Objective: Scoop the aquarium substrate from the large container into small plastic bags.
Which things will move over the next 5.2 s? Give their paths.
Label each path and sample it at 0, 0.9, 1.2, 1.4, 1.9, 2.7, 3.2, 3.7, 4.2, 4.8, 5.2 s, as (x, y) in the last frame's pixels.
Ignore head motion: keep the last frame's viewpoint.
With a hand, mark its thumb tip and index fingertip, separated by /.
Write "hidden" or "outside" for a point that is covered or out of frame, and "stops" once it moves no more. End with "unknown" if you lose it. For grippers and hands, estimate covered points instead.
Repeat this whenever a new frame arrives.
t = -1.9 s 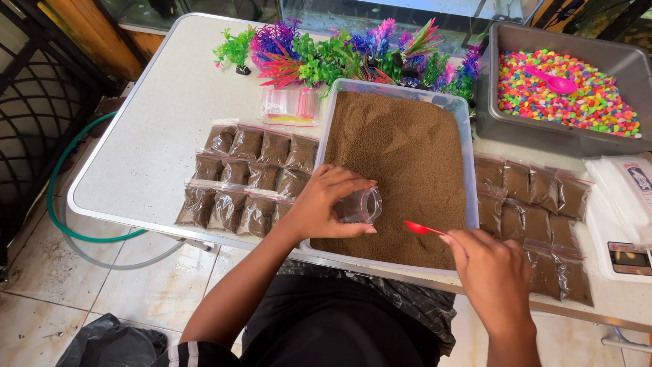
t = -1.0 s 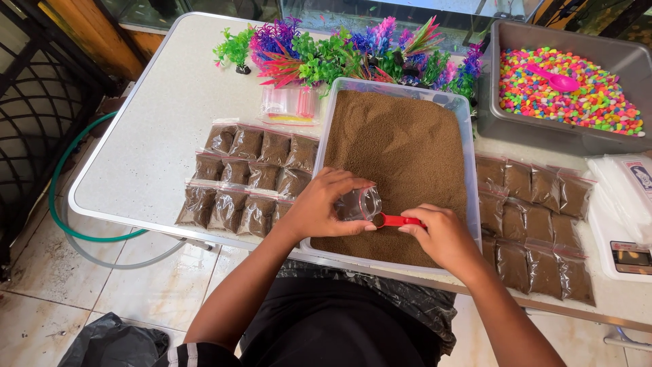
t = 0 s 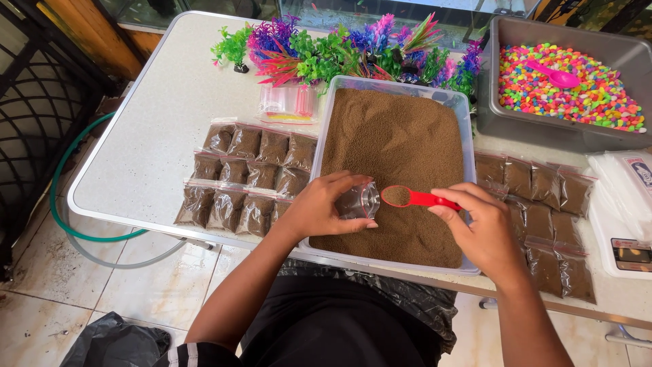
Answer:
red plastic measuring spoon: (420, 199) (358, 190) (389, 187) (415, 182) (413, 202) (393, 203) (396, 198) (400, 194) (400, 190) (342, 192) (349, 188)
small clear zip bag: (358, 201) (341, 195) (340, 192) (337, 186) (326, 174) (347, 178) (349, 185) (352, 189) (349, 194) (339, 198) (338, 198)
left hand: (373, 227)/(371, 182) (355, 213)/(361, 180) (347, 207)/(356, 176) (336, 191)/(353, 167) (310, 168)/(348, 152) (343, 182)/(363, 163) (359, 204)/(362, 168) (367, 214)/(367, 170) (367, 221)/(368, 174) (359, 217)/(367, 177) (351, 213)/(367, 180)
right hand: (436, 206)/(430, 190) (374, 201)/(366, 197) (407, 196)/(405, 185) (437, 191)/(434, 177) (423, 210)/(422, 202) (404, 210)/(403, 203) (408, 201)/(405, 192) (412, 198)/(407, 188) (415, 197)/(410, 184) (361, 195)/(352, 193) (360, 189)/(355, 195)

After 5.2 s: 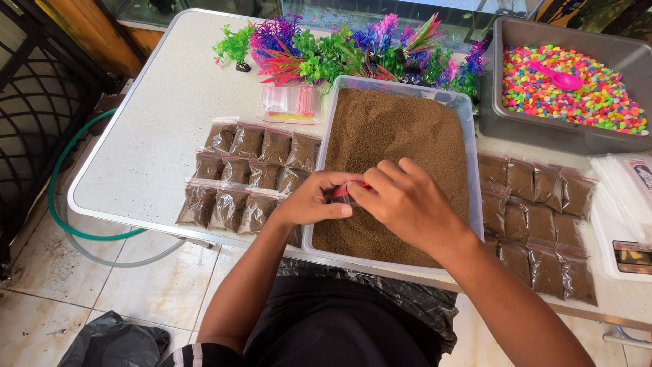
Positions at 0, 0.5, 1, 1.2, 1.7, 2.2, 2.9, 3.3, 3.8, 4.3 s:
red plastic measuring spoon: (351, 187) (351, 184) (406, 165) (417, 175) (453, 211) (425, 216) (404, 213) (410, 202) (409, 203) (418, 182)
small clear zip bag: (339, 196) (341, 192) (325, 175) (325, 171) (335, 173) (330, 173) (335, 171) (343, 171) (350, 176) (352, 182)
left hand: (353, 212)/(369, 178) (342, 197)/(366, 176) (313, 166)/(347, 150) (310, 159)/(347, 145) (327, 167)/(354, 154) (315, 158)/(352, 147) (325, 162)/(355, 149) (336, 166)/(358, 151) (353, 187)/(364, 162) (356, 197)/(365, 165)
right hand: (363, 188)/(358, 193) (370, 182)/(357, 192) (423, 168)/(418, 155) (435, 175)/(429, 166) (464, 210)/(459, 200) (428, 220)/(423, 209) (408, 217)/(405, 209) (416, 207)/(412, 197) (414, 209)/(412, 197) (430, 186)/(423, 173)

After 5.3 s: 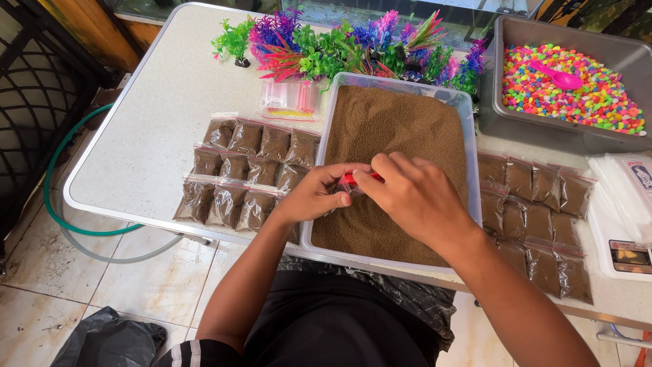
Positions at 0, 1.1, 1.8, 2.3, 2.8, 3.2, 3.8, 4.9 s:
red plastic measuring spoon: (361, 177) (357, 172) (367, 169) (418, 180) (413, 193) (445, 193) (426, 204) (405, 202)
small clear zip bag: (341, 188) (343, 188) (339, 189) (322, 173) (326, 172) (345, 175) (352, 182) (352, 185)
left hand: (353, 197)/(368, 167) (340, 187)/(369, 165) (334, 185)/(368, 168) (289, 152)/(346, 144) (300, 156)/(349, 142) (334, 181)/(362, 157) (349, 202)/(365, 164) (356, 208)/(371, 168)
right hand: (372, 179)/(364, 178) (377, 174)/(365, 177) (384, 172)/(374, 168) (427, 185)/(422, 167) (418, 199)/(417, 187) (449, 198)/(454, 190) (434, 212)/(430, 206) (416, 205)/(412, 196)

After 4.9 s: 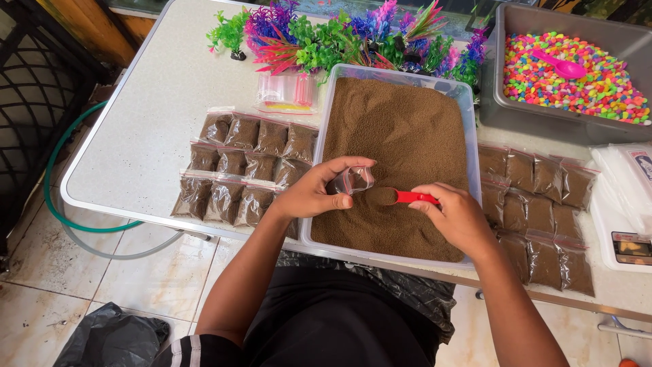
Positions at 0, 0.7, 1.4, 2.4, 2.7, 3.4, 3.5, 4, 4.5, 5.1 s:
red plastic measuring spoon: (404, 197) (406, 197) (427, 193) (363, 187) (365, 188) (360, 190) (359, 189) (420, 160) (415, 185) (404, 189)
small clear zip bag: (350, 180) (356, 182) (357, 189) (347, 192) (346, 192) (344, 193) (344, 192) (345, 185) (322, 168) (331, 171)
left hand: (354, 204)/(369, 163) (364, 211)/(373, 163) (367, 218)/(376, 167) (361, 216)/(373, 167) (356, 215)/(372, 167) (352, 213)/(371, 170) (352, 211)/(370, 170) (342, 200)/(367, 165) (296, 148)/(336, 128) (318, 160)/(352, 136)
right hand: (415, 200)/(412, 191) (415, 201)/(411, 190) (437, 200)/(434, 187) (388, 191)/(370, 188) (388, 187)/(373, 194) (384, 181)/(362, 195) (378, 183)/(362, 193) (434, 165)/(434, 149) (422, 184)/(417, 177) (412, 195)/(407, 183)

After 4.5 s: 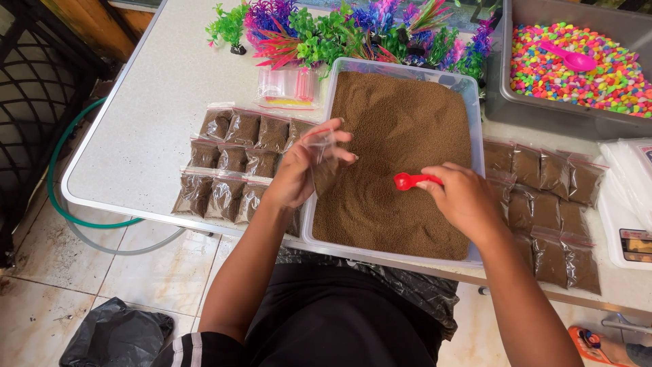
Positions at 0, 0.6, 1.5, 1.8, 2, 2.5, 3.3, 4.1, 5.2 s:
red plastic measuring spoon: (418, 180) (407, 184) (401, 190) (403, 185) (403, 186) (405, 181) (391, 174) (368, 177) (413, 162)
small clear zip bag: (323, 163) (332, 166) (351, 166) (352, 166) (353, 170) (354, 175) (350, 182) (348, 187) (348, 176)
left hand: (297, 143)/(338, 122) (319, 155)/(354, 131) (356, 175)/(370, 141) (359, 180)/(369, 141) (365, 191)/(370, 143) (368, 200)/(372, 148) (369, 209)/(374, 156) (349, 209)/(371, 167) (346, 195)/(368, 160)
right hand: (425, 179)/(420, 172) (414, 190)/(410, 179) (408, 190)/(402, 184) (411, 185)/(405, 178) (411, 186)/(405, 179) (413, 182)/(407, 174) (398, 179)/(390, 167) (394, 173)/(374, 178) (420, 171)/(416, 153)

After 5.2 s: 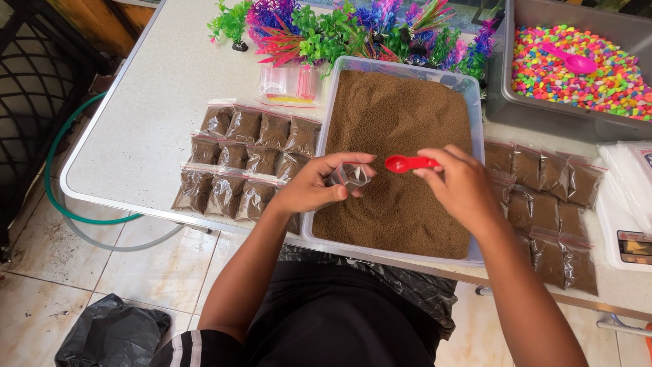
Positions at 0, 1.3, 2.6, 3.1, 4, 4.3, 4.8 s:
red plastic measuring spoon: (415, 163) (393, 196) (395, 189) (398, 185) (393, 174) (379, 178) (370, 187)
small clear zip bag: (350, 176) (354, 174) (354, 176) (354, 176) (348, 181) (348, 183) (345, 189)
left hand: (348, 195)/(371, 160) (359, 193)/(372, 158) (361, 196)/(373, 158) (362, 196)/(374, 159) (367, 203)/(374, 157) (367, 204)/(374, 156) (364, 222)/(373, 163)
right hand: (422, 172)/(418, 154) (394, 200)/(387, 190) (399, 194)/(393, 183) (402, 190)/(396, 177) (398, 180)/(390, 165) (387, 186)/(380, 170) (382, 195)/(370, 181)

